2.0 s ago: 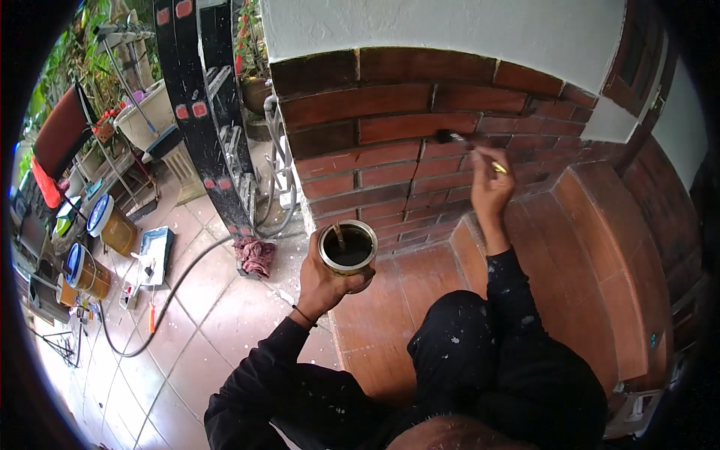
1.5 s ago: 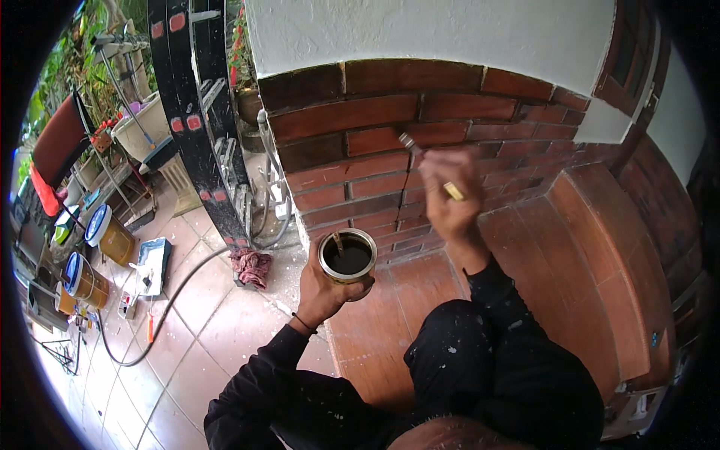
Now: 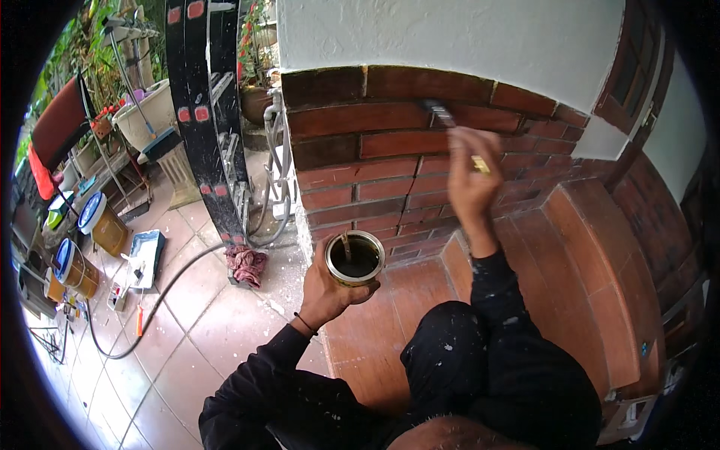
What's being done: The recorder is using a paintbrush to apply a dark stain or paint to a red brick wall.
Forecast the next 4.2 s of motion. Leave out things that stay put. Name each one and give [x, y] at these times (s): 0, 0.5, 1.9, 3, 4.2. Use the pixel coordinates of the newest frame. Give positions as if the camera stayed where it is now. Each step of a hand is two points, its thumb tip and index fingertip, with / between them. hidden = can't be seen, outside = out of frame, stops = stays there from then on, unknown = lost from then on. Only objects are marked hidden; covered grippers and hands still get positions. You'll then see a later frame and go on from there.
paintbrush with yellow-tipped handle: [456, 133] [376, 155] [349, 137] [454, 127] [447, 177]
right hand: [458, 142]/[454, 133] [377, 165]/[369, 154] [352, 146]/[338, 137] [456, 133]/[453, 126] [450, 183]/[446, 177]

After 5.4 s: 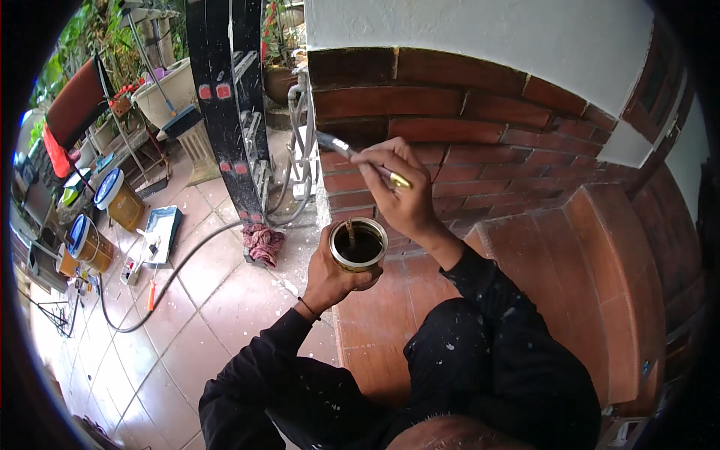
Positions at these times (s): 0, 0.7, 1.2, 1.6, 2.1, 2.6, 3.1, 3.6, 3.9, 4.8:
open metal can of dark stain with stir stick: [358, 245] [353, 250] [357, 248] [361, 250] [372, 245] [364, 242] [350, 236] [345, 232] [348, 236] [344, 239]
paintbrush with yellow-tipped handle: [362, 160] [367, 162] [501, 170] [414, 190] [394, 231] [412, 213] [405, 215] [412, 181] [435, 184] [409, 186]
left hand: [379, 271]/[347, 225] [373, 278]/[344, 227] [378, 277]/[344, 225] [382, 278]/[351, 228] [392, 275]/[361, 224] [387, 271]/[354, 220] [376, 261]/[337, 215] [370, 254]/[328, 211] [372, 258]/[332, 215] [368, 264]/[329, 219]
right hand: [374, 165]/[369, 157] [375, 173]/[367, 168] [500, 177]/[496, 171] [417, 195]/[412, 185] [389, 234]/[393, 217] [412, 207]/[415, 195] [426, 206]/[427, 202] [429, 183]/[430, 179] [438, 188]/[442, 184] [403, 189]/[401, 184]

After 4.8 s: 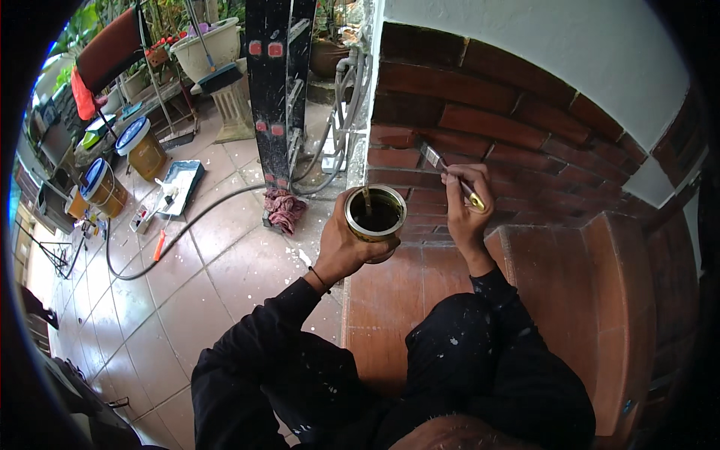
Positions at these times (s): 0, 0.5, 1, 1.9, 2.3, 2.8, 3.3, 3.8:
open metal can of dark stain with stir stick: [375, 214] [365, 214] [361, 214] [364, 215] [364, 214] [367, 217] [351, 218] [356, 216]
paintbrush with yellow-tipped handle: [448, 172] [402, 167] [406, 164] [405, 161] [421, 161] [434, 168] [446, 173] [421, 177]
left hand: [394, 242]/[362, 191] [386, 241]/[352, 190] [384, 242]/[349, 192] [383, 242]/[349, 192] [385, 241]/[349, 192] [385, 245]/[353, 194] [373, 245]/[340, 195] [374, 244]/[342, 193]
right hand: [441, 174]/[440, 169] [407, 172]/[404, 165] [410, 169]/[405, 163] [412, 166]/[408, 162] [429, 168]/[426, 161] [440, 173]/[438, 168] [443, 173]/[441, 169] [425, 189]/[417, 181]

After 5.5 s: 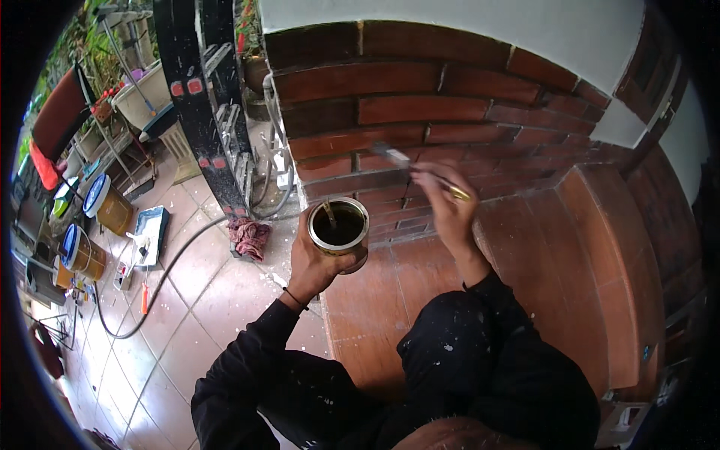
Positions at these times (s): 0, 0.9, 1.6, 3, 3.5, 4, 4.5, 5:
open metal can of dark stain with stir stick: [338, 227] [349, 230] stops
paintbrush with yellow-tipped handle: [422, 171] [462, 171] [444, 177] [507, 140] [504, 160] [521, 149] [441, 146] [384, 160]
left hand: [360, 256]/[326, 206] [373, 259]/[339, 207] [373, 261]/[339, 209] [374, 263]/[341, 207] [379, 262]/[346, 209] [372, 263]/[338, 209] stops
right hand: [423, 176]/[419, 167] [466, 174]/[463, 164] [446, 178]/[443, 172] [508, 145]/[507, 138] [500, 157]/[498, 151] [515, 148]/[513, 138] [450, 151]/[446, 144] [388, 165]/[380, 153]

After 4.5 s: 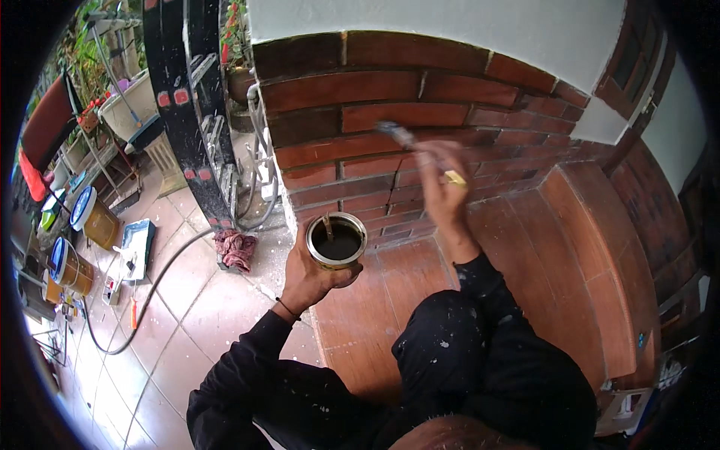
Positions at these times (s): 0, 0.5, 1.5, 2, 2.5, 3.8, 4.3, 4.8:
open metal can of dark stain with stir stick: [336, 241] [339, 239] [336, 236] [338, 236] [331, 232] [318, 229] [318, 234] [319, 235]
paintbrush with yellow-tipped handle: [423, 152] [368, 167] [449, 142] [361, 229] [380, 212] [421, 186] [413, 195] [391, 191]
left hand: [361, 269]/[326, 219] [361, 264]/[326, 219] [361, 263]/[324, 213] [364, 264]/[325, 213] [356, 258]/[314, 212] [345, 252]/[299, 209] [348, 257]/[305, 212] unknown
right hand: [432, 156]/[428, 149] [372, 172]/[364, 160] [449, 140]/[449, 132] [358, 228]/[360, 216] [386, 202]/[390, 195] [416, 193]/[415, 184] [414, 198]/[413, 190] [393, 197]/[391, 188]

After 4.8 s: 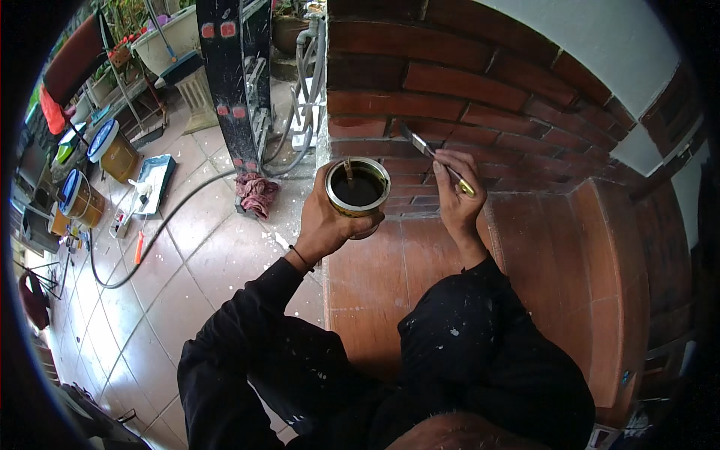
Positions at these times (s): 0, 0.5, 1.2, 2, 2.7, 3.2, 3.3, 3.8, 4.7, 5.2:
open metal can of dark stain with stir stick: [355, 188] [356, 189] [359, 191] [333, 209] [349, 231] [362, 231] [362, 231] [358, 227] [354, 231] [353, 231]
paintbrush with yellow-tipped handle: [436, 157] [412, 166] [434, 166] [390, 162] [354, 159] [498, 172] [494, 170] [422, 144] [380, 158] [394, 157]
right hand: [437, 164]/[438, 154] [417, 170]/[416, 161] [430, 175]/[427, 166] [389, 169]/[384, 163] [362, 170]/[355, 164] [495, 178]/[493, 170] [491, 176]/[490, 168] [415, 148]/[413, 140] [378, 161]/[373, 153] [392, 160]/[395, 152]

